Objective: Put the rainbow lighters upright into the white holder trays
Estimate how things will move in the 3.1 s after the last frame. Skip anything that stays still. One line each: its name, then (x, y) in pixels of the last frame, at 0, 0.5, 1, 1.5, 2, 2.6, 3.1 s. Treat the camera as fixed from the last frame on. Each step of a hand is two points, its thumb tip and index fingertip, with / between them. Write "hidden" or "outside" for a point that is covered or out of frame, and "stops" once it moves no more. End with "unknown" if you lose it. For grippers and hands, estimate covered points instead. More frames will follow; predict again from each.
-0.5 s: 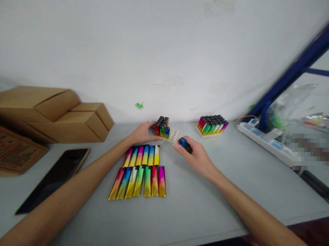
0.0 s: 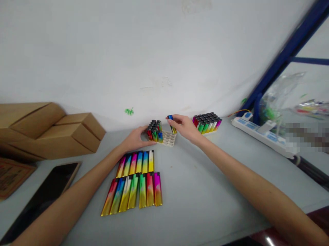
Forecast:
blue and gold lighter: (172, 124) (164, 131) (163, 131) (163, 134) stops
magenta and gold lighter: (158, 189) (158, 189) (158, 189) (158, 189) (158, 189) (172, 169) (169, 150)
right hand: (168, 121)/(166, 122) (163, 129)/(162, 128) (163, 131)/(163, 130) (166, 138)/(163, 138) (158, 168)/(162, 164) (170, 171)/(168, 169) (164, 149)/(164, 149)

